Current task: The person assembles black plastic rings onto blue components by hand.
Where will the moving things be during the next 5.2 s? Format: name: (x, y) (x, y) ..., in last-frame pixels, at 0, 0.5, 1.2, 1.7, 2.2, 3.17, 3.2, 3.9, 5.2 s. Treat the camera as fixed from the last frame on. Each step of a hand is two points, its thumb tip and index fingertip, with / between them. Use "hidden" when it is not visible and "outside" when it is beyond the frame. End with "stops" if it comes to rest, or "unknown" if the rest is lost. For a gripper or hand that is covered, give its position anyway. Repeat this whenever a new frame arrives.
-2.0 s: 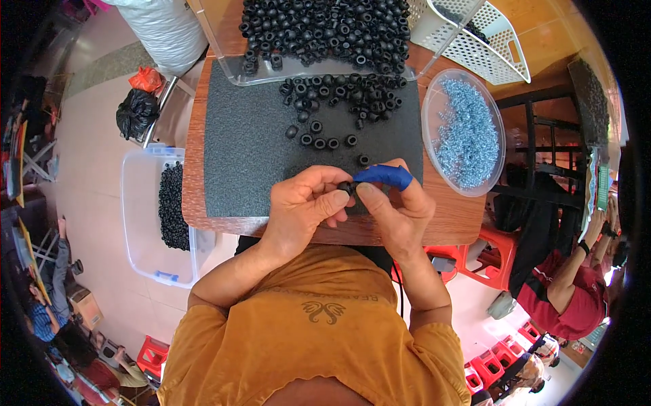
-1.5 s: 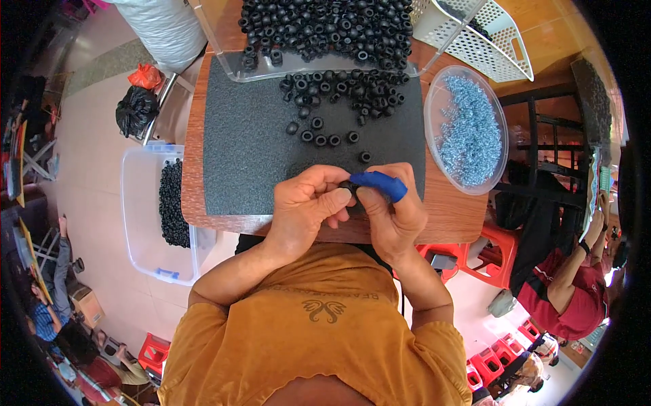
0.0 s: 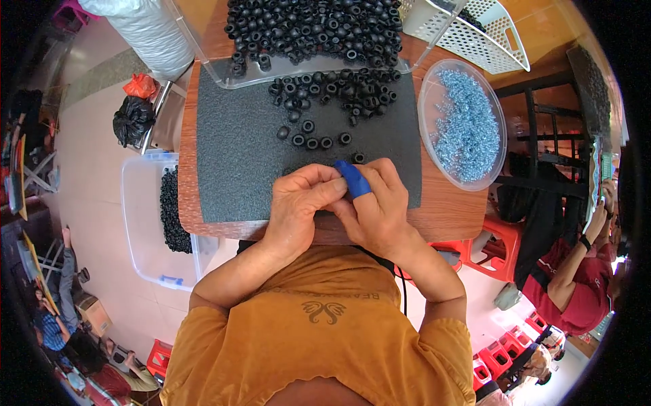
black plastic ring: (358, 157) (358, 157) (358, 157) hidden hidden (338, 178) (336, 179) (331, 172) (342, 173)
left hand: (339, 179)/(342, 180) (333, 182)/(347, 195) (339, 182)/(349, 191) (357, 174)/(365, 162) (345, 173)/(354, 162) (337, 184)/(339, 174) (336, 184)/(339, 173) (334, 178)/(333, 166) (338, 177)/(337, 160)
right hand: (338, 197)/(348, 173) (340, 197)/(352, 175) (356, 194)/(368, 176) (497, 29)/(509, 34) (452, 103)/(466, 105) (432, 108)/(438, 107) (432, 107)/(437, 107) (434, 112)/(445, 110) (362, 175)/(367, 155)

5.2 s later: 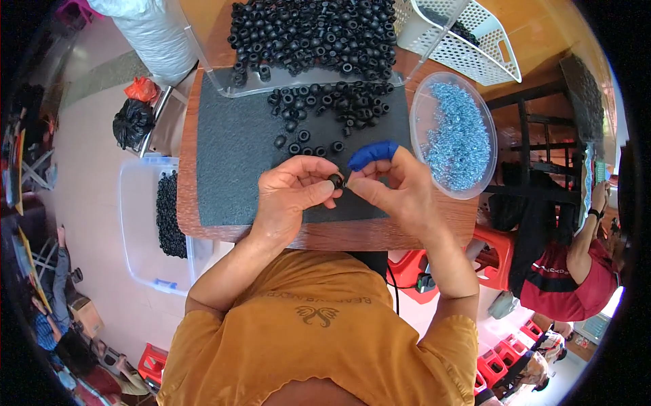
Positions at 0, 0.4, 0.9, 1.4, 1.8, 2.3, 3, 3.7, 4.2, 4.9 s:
black plastic ring: (336, 181) (336, 184) (322, 183) (324, 182) (323, 178) (330, 183) (330, 181) (334, 188) (333, 190) (337, 197)
small black plastic plunger: (346, 132) (346, 132) (346, 132) (341, 153) (336, 172) (345, 184) (345, 188) (345, 193) (339, 190) (343, 197)
small blue metal spring: (346, 182) (337, 182) (327, 182) (329, 180) (328, 177) (339, 182) (340, 185) (340, 188) hidden hidden
left hand: (332, 184)/(331, 168) (333, 187)/(332, 170) (319, 185)/(320, 171) (320, 185)/(321, 171) (320, 182)/(321, 168) (322, 185)/(322, 170) (324, 183)/(323, 168) (327, 190)/(327, 172) (330, 195)/(331, 175) (334, 199)/(338, 183)
right hand: (355, 182)/(360, 163) (345, 181)/(351, 168) (366, 148)/(373, 144) (346, 142)/(352, 142) (345, 181)/(348, 160) (342, 196)/(349, 182) (334, 196)/(344, 187) (349, 199)/(357, 191) stops

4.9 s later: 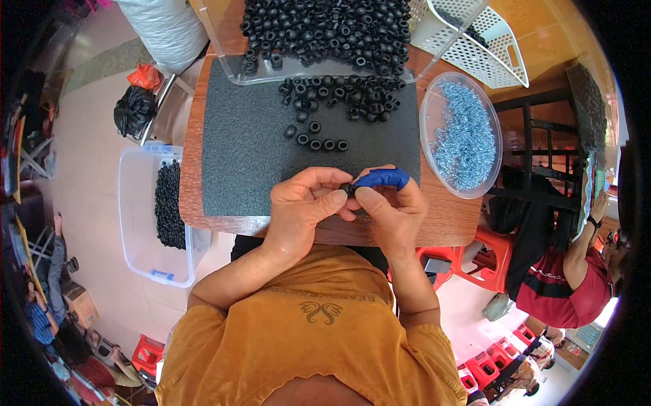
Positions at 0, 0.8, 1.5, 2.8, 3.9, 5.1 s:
left hand: (343, 192)/(348, 176) (342, 186)/(345, 172) (341, 186)/(347, 174) (342, 181)/(346, 176) (339, 189)/(336, 182) (341, 196)/(341, 182)
right hand: (360, 192)/(366, 183) (359, 192)/(364, 184) (360, 192)/(363, 183) (341, 198)/(361, 168) (343, 201)/(359, 200) (351, 202)/(365, 202)

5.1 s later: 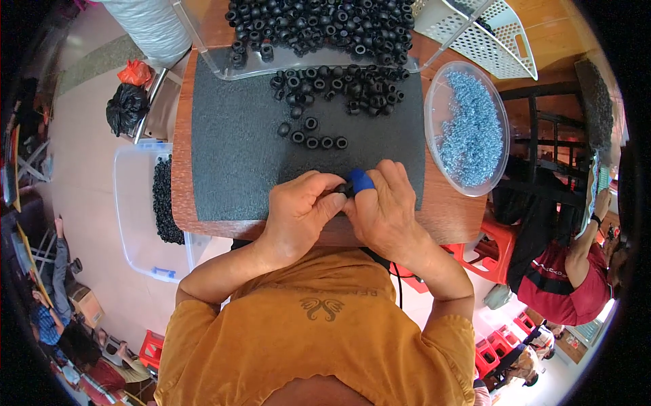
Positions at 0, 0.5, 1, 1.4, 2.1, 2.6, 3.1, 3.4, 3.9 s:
left hand: (339, 198)/(340, 182) (340, 201)/(341, 184) (345, 201)/(343, 185) (344, 200)/(340, 181) (339, 196)/(343, 187) (341, 194)/(346, 185) (344, 196)/(345, 185) (340, 190)/(343, 182) (336, 183)/(340, 174)
right hand: (351, 203)/(366, 205) (351, 206)/(364, 206) (357, 197)/(360, 181) (359, 195)/(361, 183) (352, 193)/(358, 186) (355, 196)/(361, 185) (357, 193)/(361, 182) (350, 200)/(357, 186) (345, 190)/(356, 175)

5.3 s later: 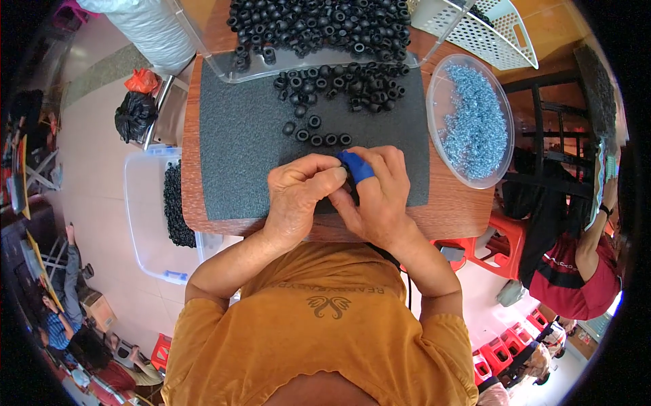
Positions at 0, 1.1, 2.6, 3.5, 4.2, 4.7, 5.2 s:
black plastic ring: (344, 171) hidden (344, 177) hidden (348, 180) (354, 181) (353, 181)
left hand: (339, 170)/(344, 169) (339, 175)/(348, 184) (338, 177)/(347, 179) (340, 177)/(343, 194) (342, 184)/(345, 174) (346, 183)/(353, 172) (352, 185)/(355, 175)
right hand: (337, 183)/(351, 162) (348, 191)/(366, 194) (350, 190)/(368, 191) (353, 194)/(367, 192) (357, 190)/(367, 186) (364, 190)/(370, 178) (363, 183)/(368, 179)

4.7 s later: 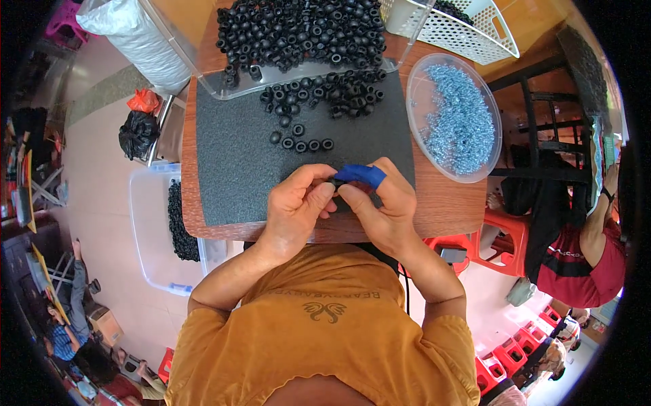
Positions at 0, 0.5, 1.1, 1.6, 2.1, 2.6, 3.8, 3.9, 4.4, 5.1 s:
black plastic ring: (336, 183) (335, 183) (324, 174) (329, 171) (329, 170) (211, 118) (187, 108) (199, 110) (239, 128) (238, 142)
small black plastic plunger: hidden hidden hidden hidden (221, 115) (221, 115) (221, 115) (221, 115) (263, 137) (261, 134)
left hand: (329, 185)/(335, 174) (335, 187)/(337, 177) (322, 180)/(322, 166) (322, 168)/(329, 167) (322, 169)/(328, 165) (204, 118)/(213, 112) (180, 109)/(188, 104) (193, 108)/(200, 104) (231, 124)/(242, 122) (233, 142)/(238, 135)
right hand: (345, 190)/(349, 178) (345, 185)/(348, 180) (339, 175)/(338, 172) (335, 183)/(347, 159) (348, 166)/(352, 150) (350, 143)/(349, 133) (322, 121)/(331, 120) (321, 123)/(330, 122) (315, 123)/(320, 118) (310, 126)/(319, 122)

